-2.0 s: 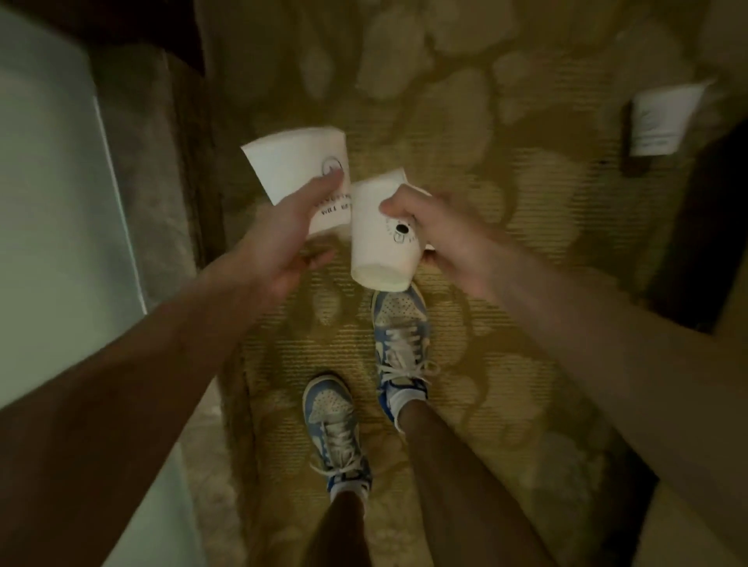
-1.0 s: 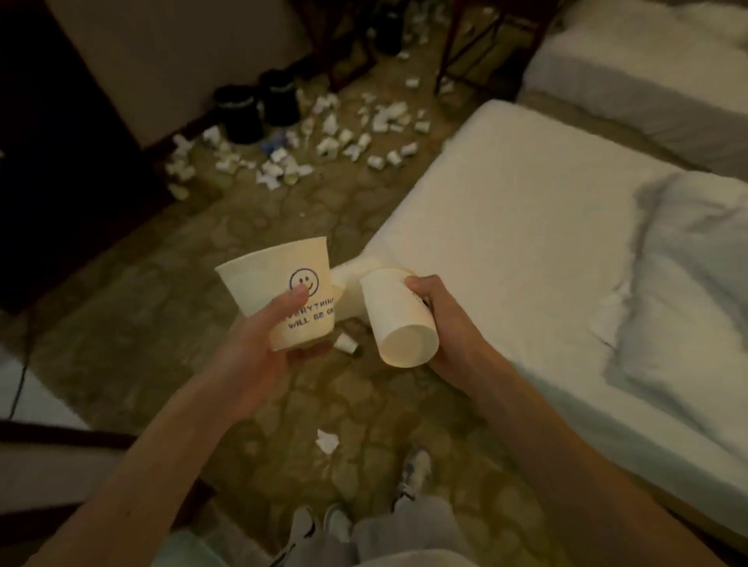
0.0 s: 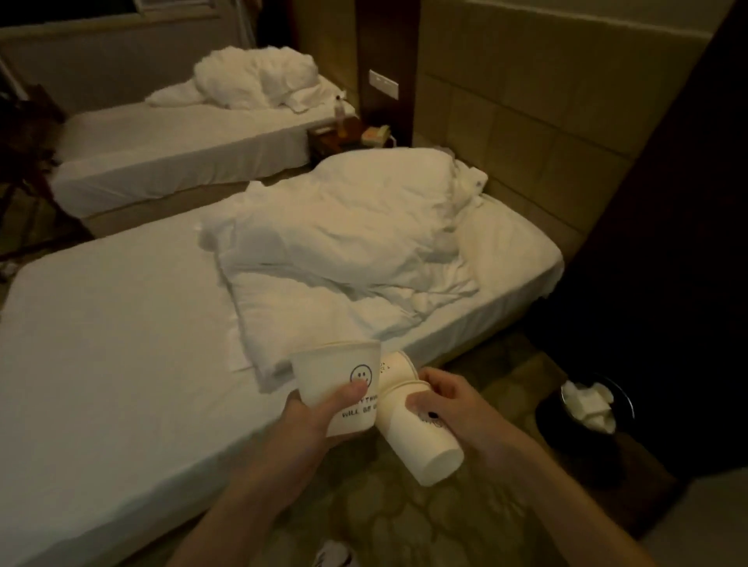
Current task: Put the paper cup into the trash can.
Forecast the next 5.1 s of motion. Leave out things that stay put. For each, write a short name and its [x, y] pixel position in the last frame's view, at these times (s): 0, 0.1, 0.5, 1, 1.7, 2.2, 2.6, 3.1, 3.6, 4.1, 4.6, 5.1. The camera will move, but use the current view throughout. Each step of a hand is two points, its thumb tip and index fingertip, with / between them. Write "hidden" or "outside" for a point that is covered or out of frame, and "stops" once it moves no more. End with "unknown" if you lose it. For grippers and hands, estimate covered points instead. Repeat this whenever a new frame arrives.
smiley-face paper cup: [340, 383] [377, 369] [453, 322] [499, 307] [594, 340] [572, 381] [578, 392] [586, 401] [585, 406] [597, 408] [604, 408] [603, 407]
paper cup with black print: [420, 433] [444, 423] [492, 380] [528, 354] [639, 392] [641, 431] [621, 440] [628, 423] [628, 423] hidden hidden hidden
white paper cup: [395, 369] [432, 359] [490, 324] [532, 315] [621, 345] [597, 390] [602, 402] [610, 418] [624, 439] [638, 425] stops
left hand: [365, 390]/[350, 371] [402, 373]/[382, 361] [467, 330]/[465, 334] [512, 312]/[508, 324] [605, 349]/[598, 353] [580, 387]/[575, 392] [586, 399]/[581, 404] [595, 406]/[589, 414] [596, 411]/[587, 420] [595, 405]/[585, 400] [604, 416]/[594, 407] [589, 407]/[584, 404]
right hand: [399, 399]/[396, 384] [429, 397]/[424, 381] [483, 369]/[489, 356] [530, 351]/[541, 366] [639, 400]/[647, 400] [636, 431]/[650, 431] [620, 440]/[633, 436] [604, 428]/[604, 427] [608, 444]/[613, 447] [604, 409]/[602, 412] [605, 404]/[609, 411] [607, 417]/[611, 417]

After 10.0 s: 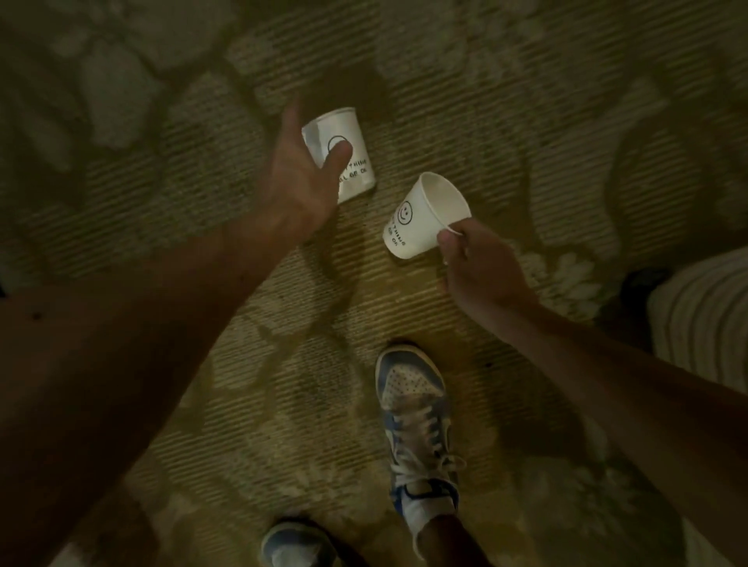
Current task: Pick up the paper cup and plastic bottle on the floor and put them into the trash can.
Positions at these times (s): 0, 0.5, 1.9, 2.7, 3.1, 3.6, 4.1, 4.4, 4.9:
smiley-face paper cup: [423, 216] [457, 288] hidden hidden hidden hidden hidden hidden hidden
smiley-face paper cup: [341, 154] [403, 324] hidden hidden hidden hidden hidden hidden hidden
left hand: [348, 142]/[300, 97] [373, 294]/[371, 318] unknown
right hand: [445, 227]/[440, 238] [477, 313]/[471, 324] unknown

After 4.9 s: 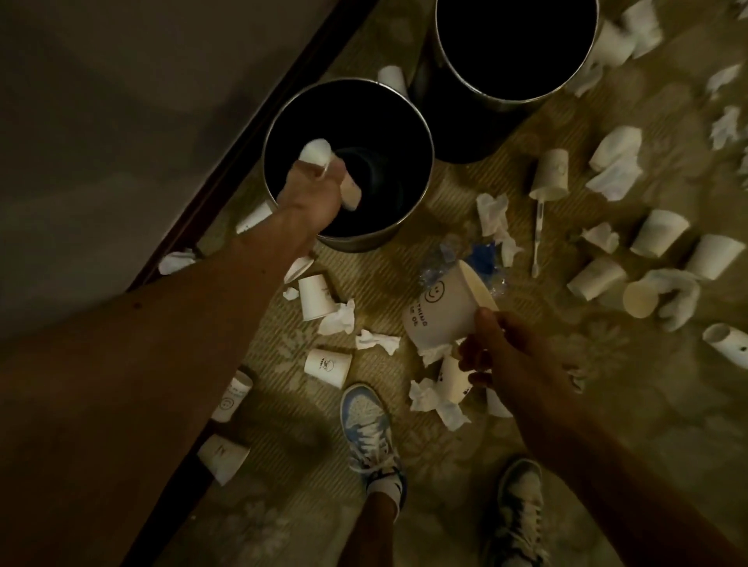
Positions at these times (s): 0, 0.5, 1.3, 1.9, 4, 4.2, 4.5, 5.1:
smiley-face paper cup: [448, 306] [373, 207] [310, 212] hidden hidden hidden hidden hidden
smiley-face paper cup: [331, 173] [337, 190] [348, 217] hidden hidden hidden hidden hidden
crushed blue plastic bottle: [467, 262] [467, 262] [467, 262] [453, 269] hidden [479, 238] [445, 251] [451, 260]
crumpled white tissue: [507, 248] [507, 248] [507, 248] [507, 248] [507, 248] [507, 248] [499, 245] [474, 244]
left hand: [337, 158]/[324, 175] [360, 209]/[360, 175] [346, 282]/[350, 268] [460, 297]/[431, 268] unknown
right hand: [480, 310]/[461, 329] [381, 219]/[377, 229] [442, 296]/[438, 299] [492, 299]/[492, 276] unknown

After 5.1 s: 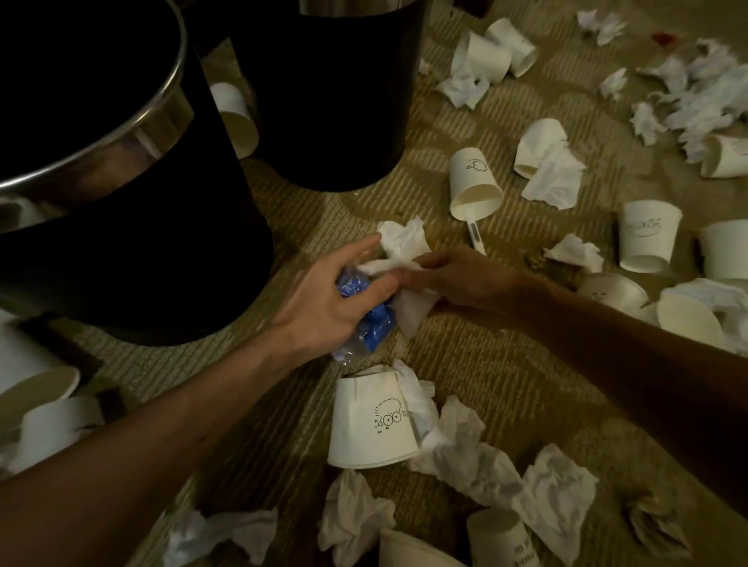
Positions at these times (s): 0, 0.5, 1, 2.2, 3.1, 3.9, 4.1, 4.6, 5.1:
crushed blue plastic bottle: [365, 313] [360, 306] [334, 326] hidden outside hidden hidden hidden hidden
crumpled white tissue: [403, 290] [382, 270] [354, 288] hidden hidden hidden hidden hidden hidden
crumpled white tissue: [403, 238] [403, 238] [392, 274] outside hidden hidden hidden hidden hidden
paper cup with cartoon face: [373, 419] [373, 419] [373, 419] [373, 419] [373, 419] [371, 411] [374, 433] [365, 440] [324, 446]
crumpled white tissue: [556, 497] [556, 497] [556, 497] [556, 497] [556, 497] [556, 497] [548, 503] [551, 461] [470, 462]
crumpled white tissue: [465, 452] [465, 452] [465, 452] [465, 452] [465, 452] [465, 452] [465, 452] [465, 452] [447, 482]
left hand: [396, 277]/[386, 237] [391, 274]/[353, 291] [365, 281]/[330, 315] [5, 18]/[51, 25] [208, 298]/[138, 364] [388, 416]/[356, 359] [398, 432]/[361, 377] [405, 435]/[378, 401] [364, 437]/[337, 398]
right hand: [391, 277]/[388, 284] [426, 207]/[413, 249] [379, 279]/[390, 279] outside [302, 369]/[328, 366] [443, 455]/[441, 376] [520, 496]/[512, 420] [535, 442]/[543, 442] [443, 450]/[454, 404]

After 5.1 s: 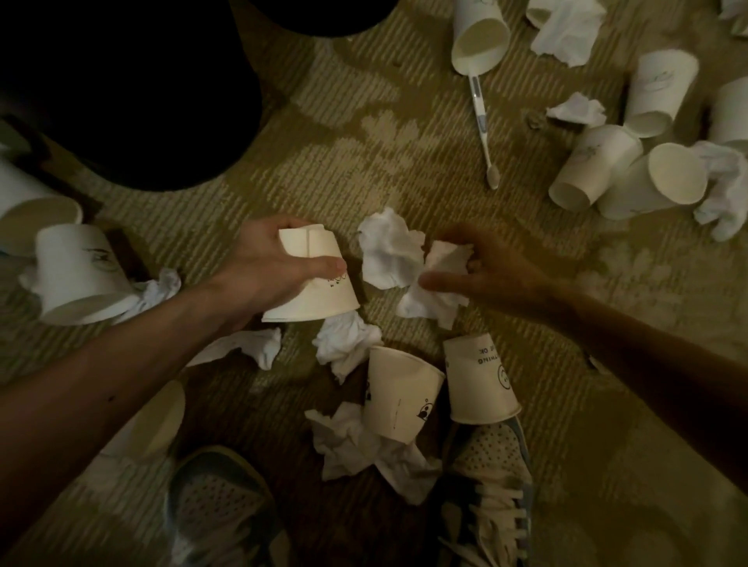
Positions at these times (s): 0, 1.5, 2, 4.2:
paper cup with cartoon face: [311, 275] [277, 292] [340, 243] [386, 340]
crumpled white tissue: [442, 278] [349, 263] [339, 249] [406, 426]
crumpled white tissue: [389, 247] [389, 222] [381, 193] [417, 280]
large crumpled tissue: [372, 452] [372, 452] [372, 452] [385, 485]
left hand: [347, 266]/[322, 235] [303, 269]/[277, 239] [326, 173]/[322, 183] [386, 482]/[396, 459]
right hand: [419, 277]/[432, 246] [356, 215]/[360, 245] [345, 207]/[326, 237] [376, 310]/[382, 323]

